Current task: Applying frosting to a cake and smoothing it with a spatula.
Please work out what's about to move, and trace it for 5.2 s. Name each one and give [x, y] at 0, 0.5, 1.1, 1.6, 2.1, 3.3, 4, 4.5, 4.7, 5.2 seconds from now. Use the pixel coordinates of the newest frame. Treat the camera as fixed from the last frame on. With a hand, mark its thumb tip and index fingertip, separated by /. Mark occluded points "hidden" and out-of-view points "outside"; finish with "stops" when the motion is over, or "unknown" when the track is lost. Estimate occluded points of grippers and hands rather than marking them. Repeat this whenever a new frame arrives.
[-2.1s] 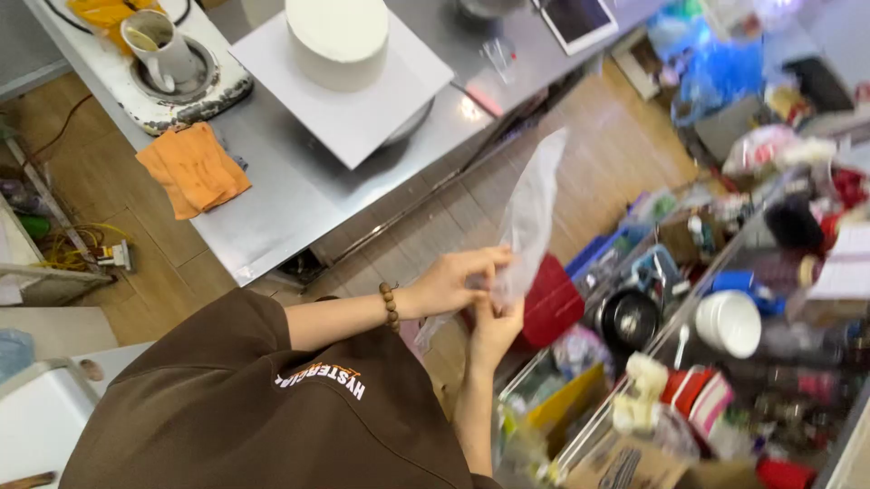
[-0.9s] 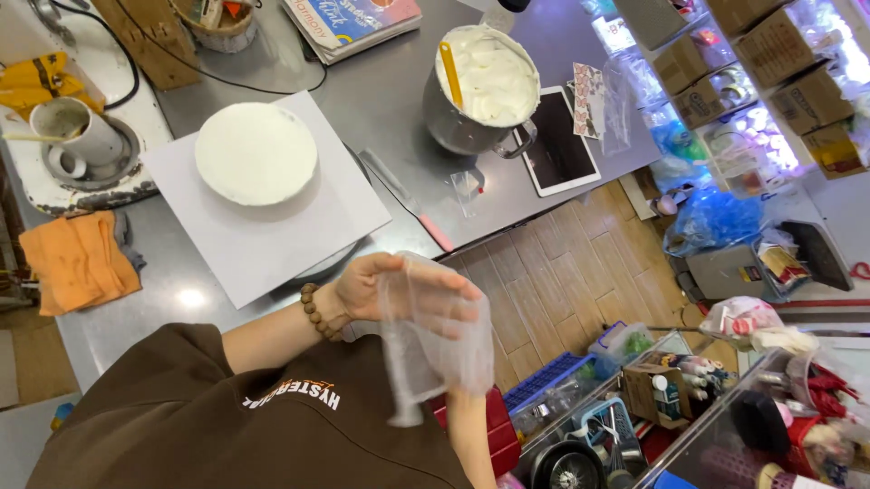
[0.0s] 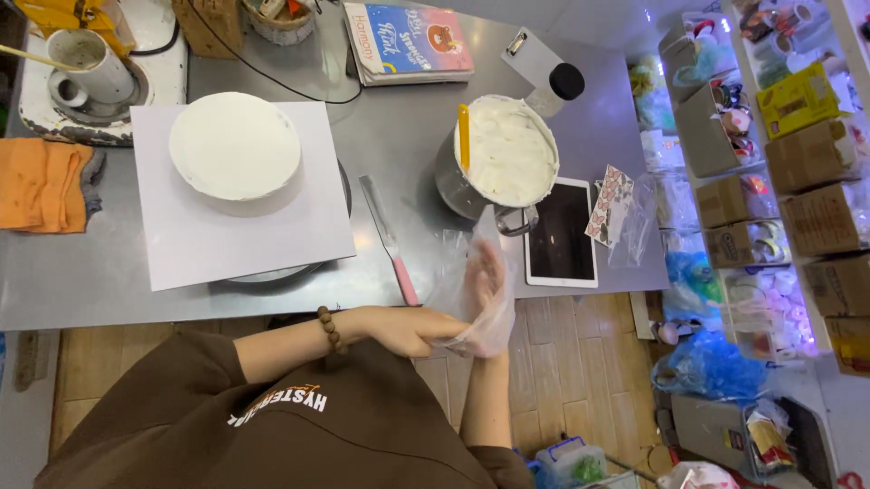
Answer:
clear plastic piping bag: [483, 296] [490, 277] [436, 319] [410, 308] [423, 294] [375, 309] [384, 311] [394, 307] [395, 303] [410, 241]
yellow spatula: [464, 137] [464, 137] [464, 137] [464, 137] [464, 137] [473, 144] [592, 156] [566, 197] [557, 194] [548, 216]
left hand: [426, 353]/[481, 351] [401, 269]/[415, 252] [429, 284]/[426, 294] [436, 344]/[463, 300] [419, 328]/[430, 304] [400, 329]/[421, 277] [405, 331]/[428, 285] [412, 326]/[437, 285] [416, 322]/[437, 280] [452, 264]/[431, 195]
right hand: [468, 269]/[475, 240] [510, 254]/[523, 218] [475, 329]/[462, 295] [453, 324]/[433, 307] [469, 306]/[454, 300] [479, 119]/[476, 116] [622, 154]/[624, 153] [585, 197]/[575, 211] [576, 200]/[563, 212] [592, 224]/[583, 229]

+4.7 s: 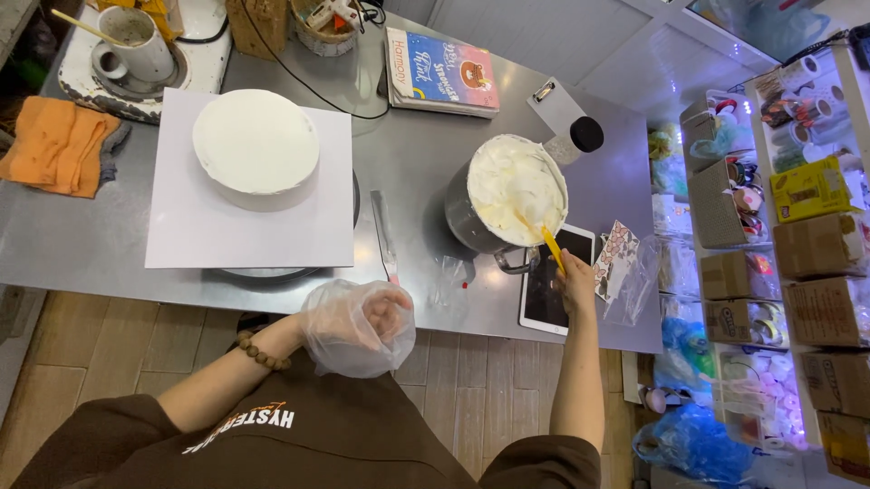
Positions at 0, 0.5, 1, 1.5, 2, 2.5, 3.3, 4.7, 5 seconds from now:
clear plastic piping bag: [359, 327] [385, 267] [415, 258] [416, 243] [384, 281] [381, 277] [395, 259] [404, 254] [383, 249]
yellow spatula: [549, 240] [530, 261] [464, 280] [513, 286] [564, 206] [550, 206] [479, 295] [470, 278] [556, 285]
left hand: [376, 350]/[406, 310] [423, 297]/[414, 224] [448, 301]/[462, 249] [439, 260]/[447, 239] [400, 300]/[420, 243] [402, 308]/[412, 234] [417, 263]/[427, 209] [426, 243]/[422, 208] [389, 231]/[403, 212]
right hand: [565, 250]/[551, 259] [570, 278]/[562, 281] [490, 282]/[490, 291] [572, 301]/[556, 295] [576, 218]/[579, 221] [571, 220]/[560, 219] [537, 352]/[528, 329] [498, 326]/[495, 293] [617, 339]/[609, 315]

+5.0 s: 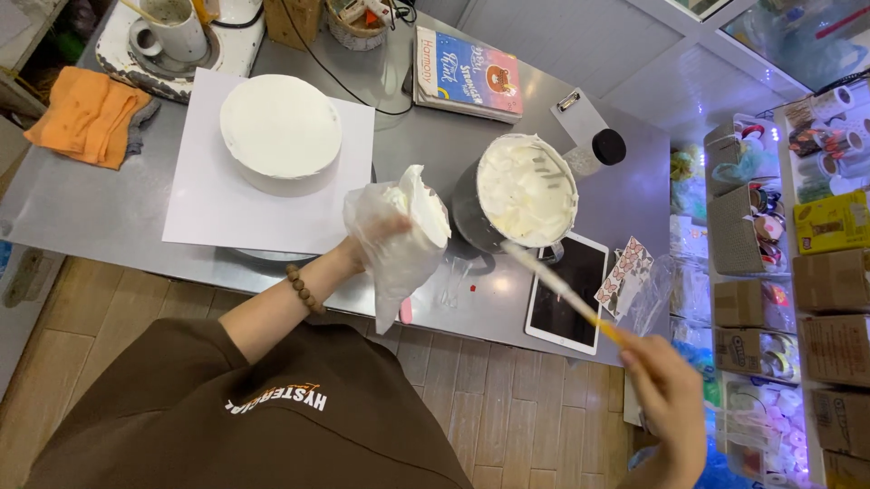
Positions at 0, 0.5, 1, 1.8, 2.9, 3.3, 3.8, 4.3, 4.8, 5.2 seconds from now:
clear plastic piping bag: [398, 242] [388, 281] [410, 298] [168, 289] [142, 288] [95, 310] [109, 289] [265, 271] [302, 274] [312, 313]
yellow spatula: [567, 293] [537, 206] stops
left hand: [407, 224]/[421, 208] [399, 316]/[425, 254] [409, 339]/[428, 270] [122, 325]/[145, 259] outside outside [41, 349]/outside outside outside [99, 260]/[136, 251]
right hand: [624, 353]/[617, 328] [547, 209]/[553, 208] [483, 284]/[434, 266] [303, 306]/[294, 276] [175, 373]/[215, 299] [170, 400]/[125, 309] [191, 327]/[186, 281] [217, 336]/[263, 290] [273, 346]/[313, 304] [286, 347]/[321, 304]

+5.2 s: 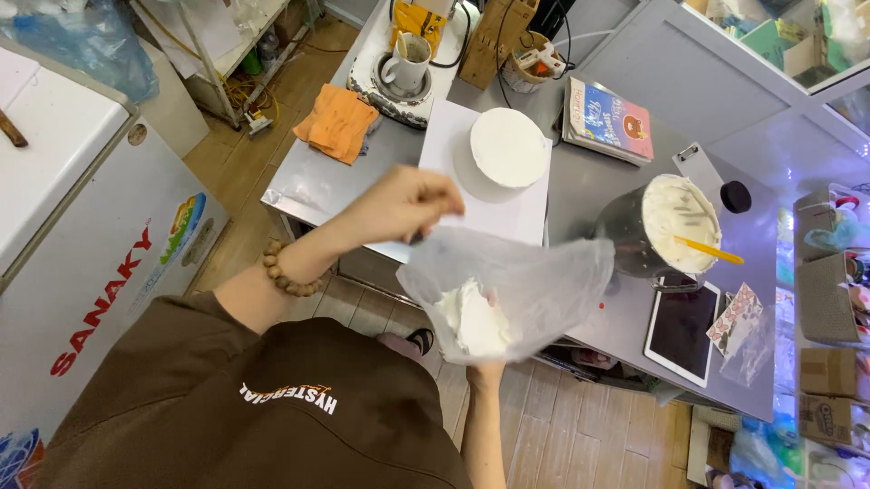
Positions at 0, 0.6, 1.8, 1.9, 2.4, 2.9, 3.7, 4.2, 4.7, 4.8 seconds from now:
clear plastic piping bag: [489, 302] [487, 299] [463, 315] [469, 309] [481, 301] [529, 307] [520, 312] [475, 315] [477, 322] [487, 312]
left hand: [453, 216]/[452, 217] [467, 283]/[455, 267] [470, 292]/[502, 258] [458, 312]/[487, 253] [463, 328]/[480, 265] [454, 259]/[455, 249] [458, 272]/[453, 271] [457, 370]/[455, 334] [454, 368]/[469, 336] [476, 362]/[491, 328]
right hand: [469, 325]/[493, 297] [450, 350]/[475, 302] [514, 291]/[493, 307] [550, 293]/[516, 312] [539, 286]/[501, 290] [634, 346]/[584, 347] [620, 351]/[571, 352] [513, 301]/[503, 263] [522, 310]/[510, 268] [529, 321]/[526, 276]

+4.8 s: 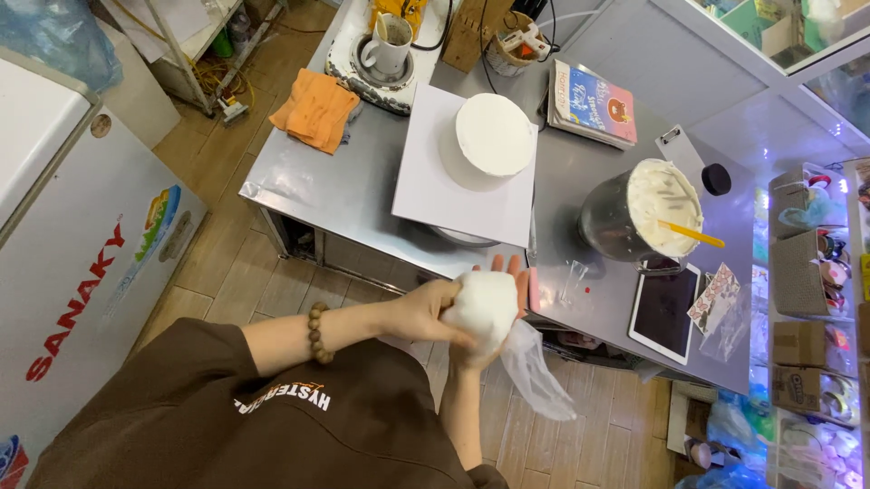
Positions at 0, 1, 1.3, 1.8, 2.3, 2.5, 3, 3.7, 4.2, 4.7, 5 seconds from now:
clear plastic piping bag: [485, 308] [481, 309] [493, 291] [502, 310] [475, 314] [476, 300] [493, 304] [509, 310] [465, 276] [541, 282] [566, 272]
white frosted cake on square board: [484, 149] [484, 149] [484, 149] [484, 149] [484, 149] [484, 149] [484, 149] [484, 149] [484, 149] [491, 165] [487, 167]
round metal cake turntable: [465, 238] [465, 238] [465, 238] [465, 238] [465, 238] [465, 238] [465, 238] [465, 238] [465, 238] [464, 252] [500, 256]
left hand: [475, 359]/[489, 324] [457, 355]/[465, 324] [468, 316]/[494, 289] [441, 342]/[456, 319] [454, 328]/[466, 295] [454, 333]/[468, 282] [450, 305]/[460, 267] [442, 263]/[437, 262] [469, 299]/[463, 263] [407, 206]/[383, 183] [428, 244]/[415, 237]
right hand: [527, 317]/[523, 271] [531, 292]/[500, 257] [528, 301]/[529, 268] [591, 302]/[560, 313] [558, 294]/[523, 312] [511, 282]/[488, 263] [570, 303]/[545, 321] [586, 319]/[560, 338] [520, 299]/[506, 259] [601, 293]/[575, 295] [618, 289]/[598, 275]

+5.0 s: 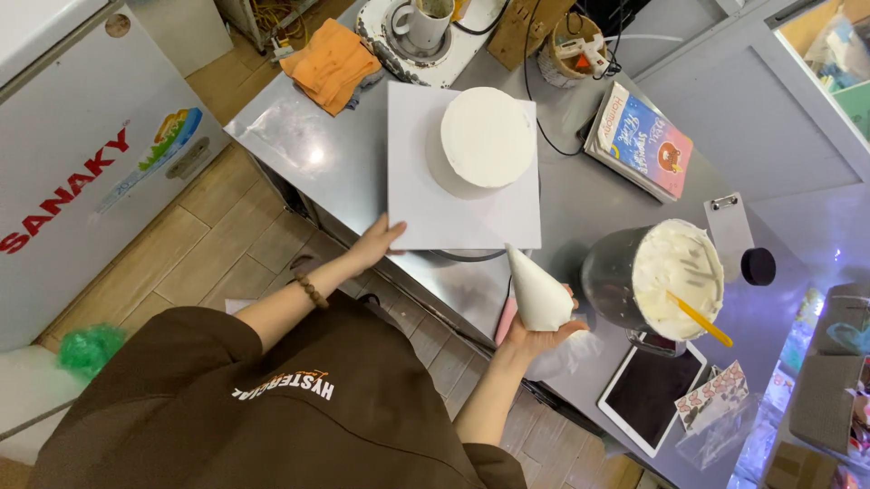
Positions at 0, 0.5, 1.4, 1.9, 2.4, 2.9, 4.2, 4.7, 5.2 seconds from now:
clear plastic piping bag: [538, 293] [516, 270] [525, 260] [539, 269] [551, 291] [536, 277] [531, 257] [542, 265] [551, 287]
white frosted cake on square board: [477, 152] [466, 164] [483, 163] [498, 167] [497, 181] [469, 182] [485, 156] [495, 161] [488, 181]
round metal cake turntable: [469, 254] [537, 225] [483, 264] [410, 225] [410, 211] [427, 114] [468, 258] [398, 199] [400, 191]
left hand: [407, 220]/[402, 209] [372, 216]/[415, 227] [326, 173]/[375, 173] [314, 170]/[372, 177] [314, 158]/[373, 166] [299, 161]/[363, 168] [339, 188]/[398, 203] [334, 170]/[386, 195] [329, 129]/[382, 160]
right hand: [588, 329]/[569, 308] [579, 297]/[548, 291] [598, 289]/[563, 289] [613, 305]/[576, 307] [626, 325]/[589, 328] [612, 306]/[576, 311] [596, 284]/[564, 278] [606, 300]/[574, 297] [616, 316]/[584, 317]

